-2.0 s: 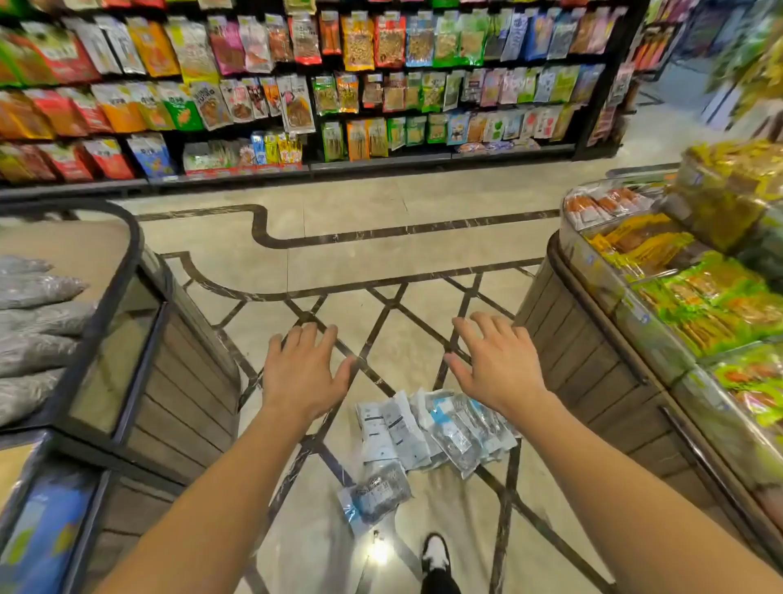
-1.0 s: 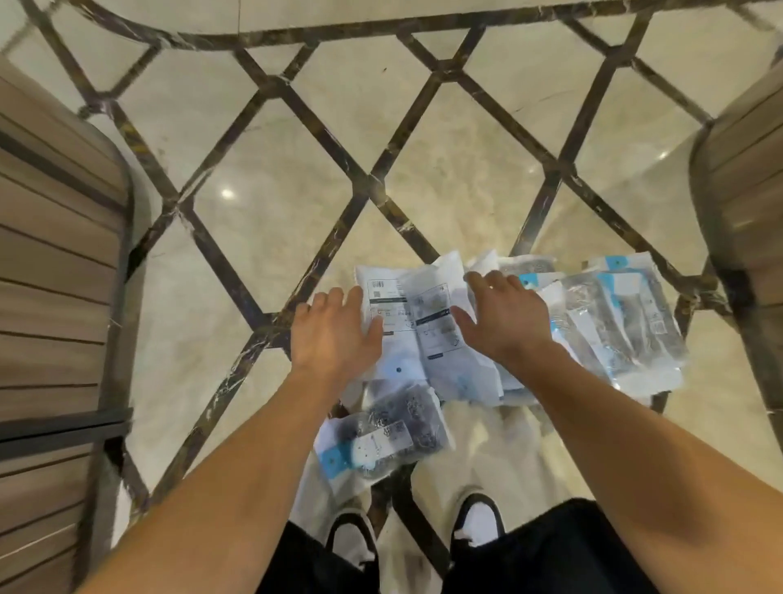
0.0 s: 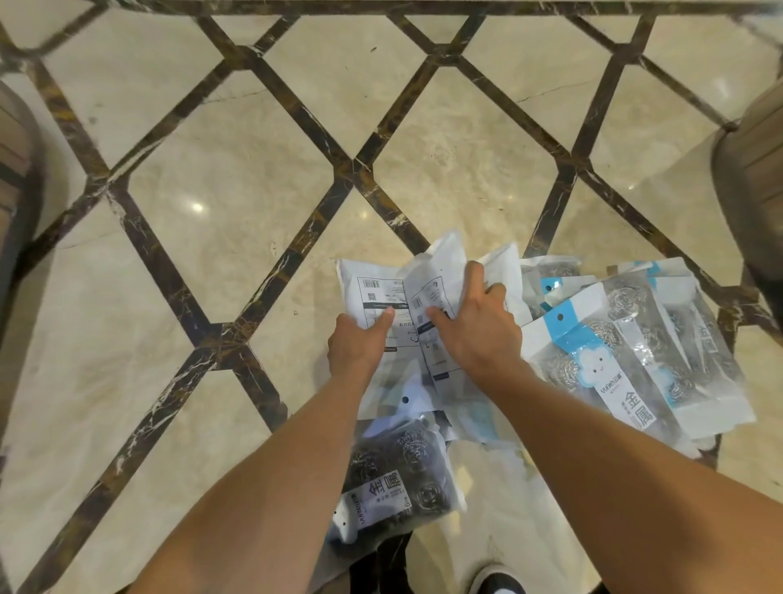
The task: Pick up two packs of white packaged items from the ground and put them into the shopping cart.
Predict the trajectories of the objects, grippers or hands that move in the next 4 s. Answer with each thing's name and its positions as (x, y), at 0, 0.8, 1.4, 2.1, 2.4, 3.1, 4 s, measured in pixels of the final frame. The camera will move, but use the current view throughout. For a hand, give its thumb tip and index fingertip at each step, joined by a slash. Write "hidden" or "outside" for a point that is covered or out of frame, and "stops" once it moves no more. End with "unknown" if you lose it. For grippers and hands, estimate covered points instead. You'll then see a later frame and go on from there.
white pack with printed label: (450, 326) outside hidden hidden hidden hidden hidden

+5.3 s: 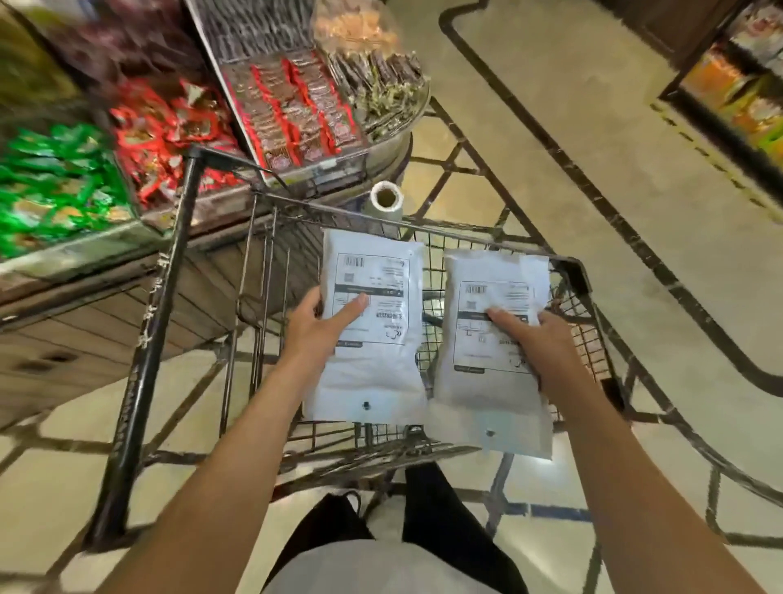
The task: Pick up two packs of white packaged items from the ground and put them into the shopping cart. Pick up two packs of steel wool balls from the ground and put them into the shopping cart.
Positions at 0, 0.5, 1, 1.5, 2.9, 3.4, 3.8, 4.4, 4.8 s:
white pack with printed label: (369, 326) (403, 332) (378, 356) (373, 350) (369, 348) (369, 348) hidden hidden hidden
white pack with printed label: (493, 348) (476, 331) (429, 361) (421, 353) (410, 334) (410, 334) hidden hidden hidden
left hand: (367, 298)/(352, 289) (402, 319)/(382, 316) (379, 346)/(360, 344) (373, 341)/(356, 336) (323, 285)/(299, 263) outside unknown
right hand: (488, 316)/(494, 314) (464, 318)/(472, 316) (418, 338)/(435, 345) (416, 340)/(424, 339) (386, 265)/(392, 234) outside unknown

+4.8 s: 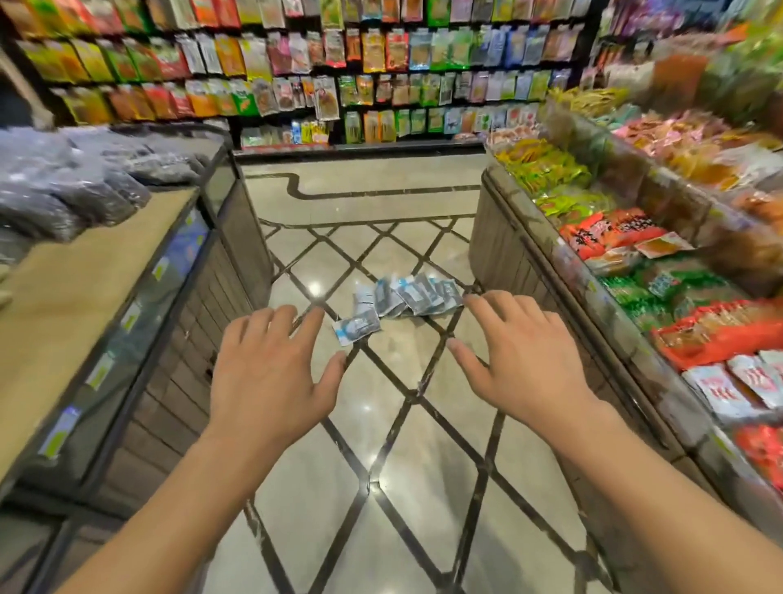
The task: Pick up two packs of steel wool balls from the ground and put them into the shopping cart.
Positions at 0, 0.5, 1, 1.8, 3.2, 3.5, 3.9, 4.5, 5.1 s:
clear pack of steel wool balls: (357, 327) (357, 327) (357, 327) (357, 327) (357, 327) (358, 326) (360, 330) (362, 327) (337, 264)
clear pack of steel wool balls: (387, 296) (387, 296) (387, 296) (387, 296) (384, 297) (383, 296) (380, 296) (381, 291) (375, 249)
left hand: (335, 356)/(305, 326) (333, 230)/(316, 221) (342, 183)/(331, 178) (338, 166)/(329, 164) (364, 310)/(359, 302) (353, 322)/(355, 307) (353, 324)/(354, 316) (365, 318)/(364, 317) (338, 257)/(333, 256)
right hand: (452, 344)/(472, 316) (403, 218)/(415, 202) (395, 173)/(405, 161) (370, 158)/(378, 154) (380, 292)/(388, 284) (380, 292)/(392, 280) (376, 291)/(384, 287) (377, 284)/(383, 280) (366, 241)/(381, 240)

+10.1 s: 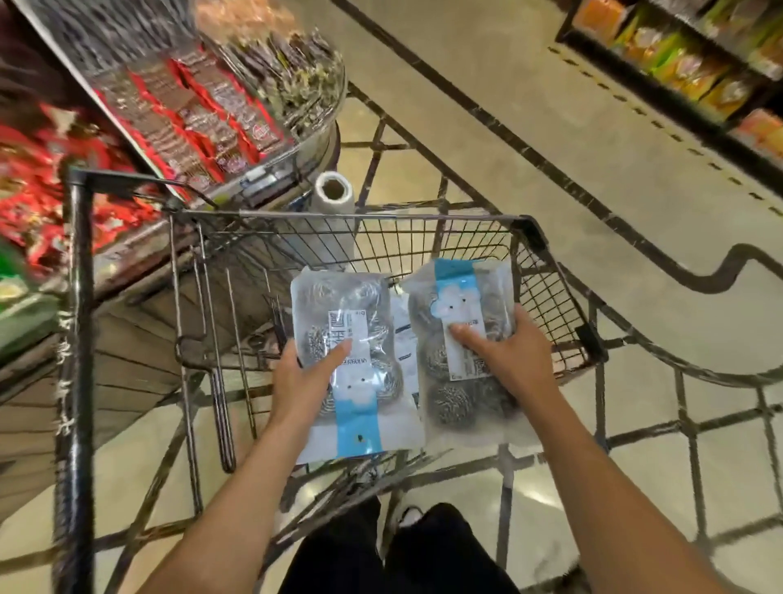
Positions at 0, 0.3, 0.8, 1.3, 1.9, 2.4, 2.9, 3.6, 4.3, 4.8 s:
clear pack of steel wool balls: (351, 363) (363, 356) (375, 385) (368, 397) (371, 392) (371, 392) (371, 392) hidden hidden hidden
clear pack of steel wool balls: (466, 350) (453, 327) (426, 356) (418, 367) (419, 368) (419, 368) (419, 368) hidden hidden hidden
left hand: (350, 329)/(302, 321) (357, 334)/(319, 337) (374, 374)/(349, 378) (372, 393)/(340, 410) (378, 381)/(358, 367) (283, 355)/(230, 336) unknown
right hand: (452, 328)/(482, 320) (440, 316)/(471, 308) (415, 352)/(437, 342) (409, 366)/(430, 354) (414, 358)/(421, 328) (372, 300)/(360, 251) outside unknown

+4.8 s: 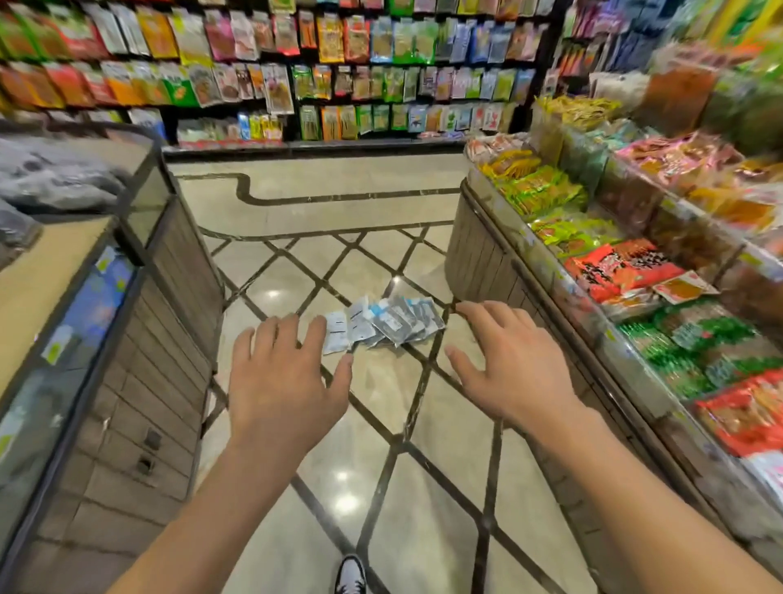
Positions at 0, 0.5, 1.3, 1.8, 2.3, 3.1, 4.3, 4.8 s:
clear pack of steel wool balls: (390, 321) (390, 321) (390, 321) (390, 321) (390, 321) (389, 325) (387, 302) (378, 262)
clear pack of steel wool balls: (407, 316) (407, 316) (407, 316) (407, 316) (407, 316) (404, 316) (408, 297) (409, 257)
left hand: (341, 361)/(310, 334) (343, 240)/(325, 233) (377, 188)/(363, 183) (386, 197)/(375, 203) (390, 264)/(380, 273) (389, 318)/(373, 327) (390, 290)/(371, 296) (380, 254)/(369, 256)
right hand: (448, 351)/(459, 316) (420, 232)/(431, 210) (426, 177)/(433, 168) (415, 194)/(419, 185) (410, 246)/(412, 241) (398, 308)/(409, 301) (400, 287)/(412, 288) (402, 243)/(410, 251)

